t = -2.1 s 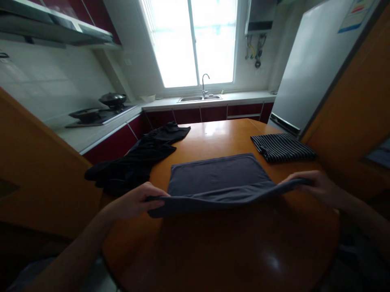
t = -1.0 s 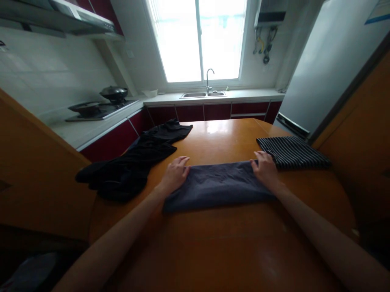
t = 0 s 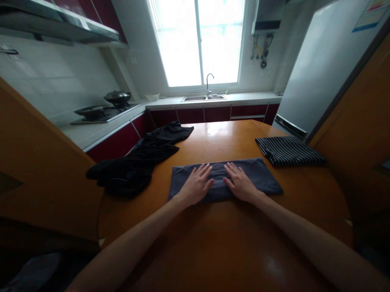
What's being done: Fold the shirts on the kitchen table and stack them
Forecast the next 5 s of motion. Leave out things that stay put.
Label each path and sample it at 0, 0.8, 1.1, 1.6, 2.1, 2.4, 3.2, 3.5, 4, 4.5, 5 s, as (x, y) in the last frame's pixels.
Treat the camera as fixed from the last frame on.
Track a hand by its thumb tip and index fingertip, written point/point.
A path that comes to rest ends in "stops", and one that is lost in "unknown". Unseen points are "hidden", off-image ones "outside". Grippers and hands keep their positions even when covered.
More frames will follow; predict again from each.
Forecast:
gray-blue shirt: (221, 180) (224, 181) (222, 182) (221, 182) (221, 182) (221, 182) (220, 183) (224, 181) (225, 179) (224, 180) (212, 183)
left hand: (212, 181)/(212, 168) (211, 181)/(211, 172) (192, 169)/(190, 163) (185, 165)/(182, 168) (185, 164)/(182, 168) (183, 165)/(177, 173) (182, 167)/(181, 163) (201, 175)/(204, 170) (213, 188)/(218, 183) (215, 188)/(220, 182) (219, 180)/(223, 171)
right hand: (226, 177)/(226, 166) (245, 164)/(249, 158) (250, 162)/(253, 158) (250, 162)/(253, 158) (250, 162)/(253, 158) (249, 162)/(253, 158) (252, 163)/(256, 158) (263, 170)/(268, 172) unknown

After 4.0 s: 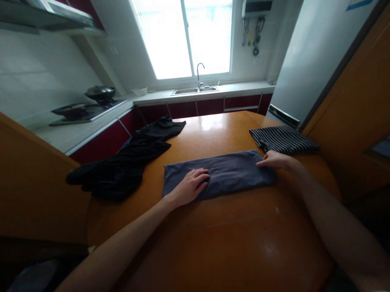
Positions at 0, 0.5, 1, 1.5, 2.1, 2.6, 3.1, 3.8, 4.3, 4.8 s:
gray-blue shirt: (219, 174) (218, 175) (206, 178) (202, 180) (200, 177) (201, 178) (200, 178) (200, 177) (204, 178) (209, 177)
left hand: (207, 183)/(212, 178) (209, 183)/(214, 177) (213, 175)/(216, 165) (212, 174)/(216, 167) (222, 169)/(219, 159) (224, 171)/(222, 160) (224, 171)/(221, 160) (223, 168)/(219, 155) (232, 175)/(229, 156) (233, 174)/(232, 160)

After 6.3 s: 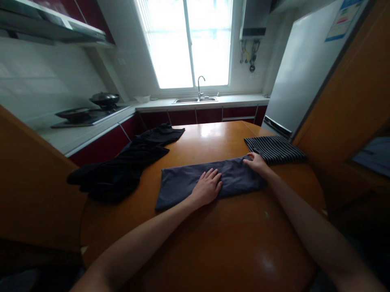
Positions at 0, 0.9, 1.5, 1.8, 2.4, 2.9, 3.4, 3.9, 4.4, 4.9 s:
gray-blue shirt: (212, 179) (215, 180) (212, 181) (212, 181) (212, 181) (214, 180) (222, 178) (224, 177) (228, 176) (235, 170)
left hand: (222, 183)/(222, 175) (213, 180)/(210, 169) (168, 173)/(166, 171) (170, 174)/(164, 174) (169, 173)/(166, 163) (178, 174)/(184, 167) (197, 196)/(208, 186) (197, 191)/(203, 180) (204, 195)/(211, 176) (243, 176)/(244, 158)
right hand: (244, 160)/(246, 155) (224, 171)/(225, 163) (227, 170)/(228, 162) (228, 170)/(228, 163) (228, 169)/(228, 163) (204, 181)/(199, 177) (203, 180)/(202, 169) (210, 171)/(204, 168) (221, 161)/(215, 158) (240, 153)/(236, 147)

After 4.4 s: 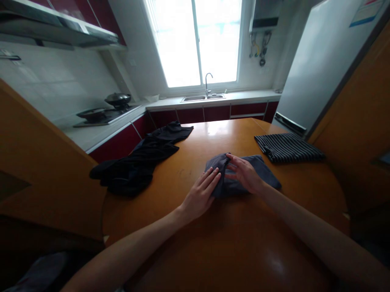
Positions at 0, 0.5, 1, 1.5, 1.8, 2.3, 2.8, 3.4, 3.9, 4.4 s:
gray-blue shirt: (240, 174) (246, 169) (249, 167) (250, 168) (250, 169) (250, 170) (249, 171) (247, 173) stops
left hand: (215, 192)/(222, 174) (256, 175)/(256, 156) (259, 188)/(265, 167) (229, 187)/(244, 170) (229, 191)/(246, 174) (233, 185)/(246, 176) (234, 188)/(247, 179) (234, 170)/(240, 166) (238, 175)/(243, 168) (238, 177)/(244, 179)
right hand: (232, 159)/(226, 156) (252, 151)/(248, 144) (258, 159)/(251, 147) (264, 156)/(256, 143) (265, 159)/(256, 145) (265, 161)/(256, 147) (267, 166)/(256, 151) (251, 154)/(249, 149) (248, 158)/(251, 152) (248, 158)/(251, 152)

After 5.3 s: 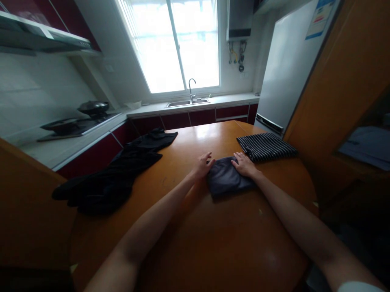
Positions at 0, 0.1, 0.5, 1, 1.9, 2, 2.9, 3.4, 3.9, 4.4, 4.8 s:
left hand: (216, 160)/(215, 154) (213, 159)/(212, 156) (212, 159)/(213, 157) (220, 164)/(223, 160) (209, 167)/(207, 162) (213, 169)/(212, 161) (230, 192)/(231, 192) (230, 191)/(234, 177) (214, 171)/(220, 169) (209, 167)/(214, 167) (207, 166)/(212, 166)

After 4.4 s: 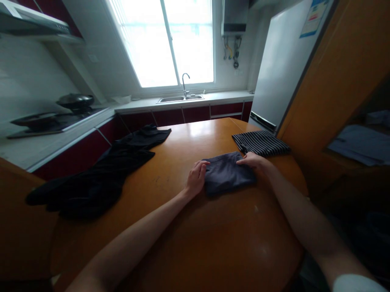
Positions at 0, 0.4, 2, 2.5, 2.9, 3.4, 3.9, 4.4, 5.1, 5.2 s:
gray-blue shirt: (227, 173) (227, 170) (265, 130) (262, 138) (260, 140) (256, 143) (256, 140) (260, 141) stops
left hand: (205, 164)/(210, 165) (203, 164)/(208, 164) (250, 138)/(243, 131) (251, 142)/(242, 134) (249, 143)/(240, 135) (258, 147)/(256, 140) (256, 149)/(259, 144) (234, 145)/(237, 145) (191, 169)/(195, 165) (189, 171)/(193, 167)
right hand: (235, 163)/(241, 164) (236, 159)/(234, 158) unknown

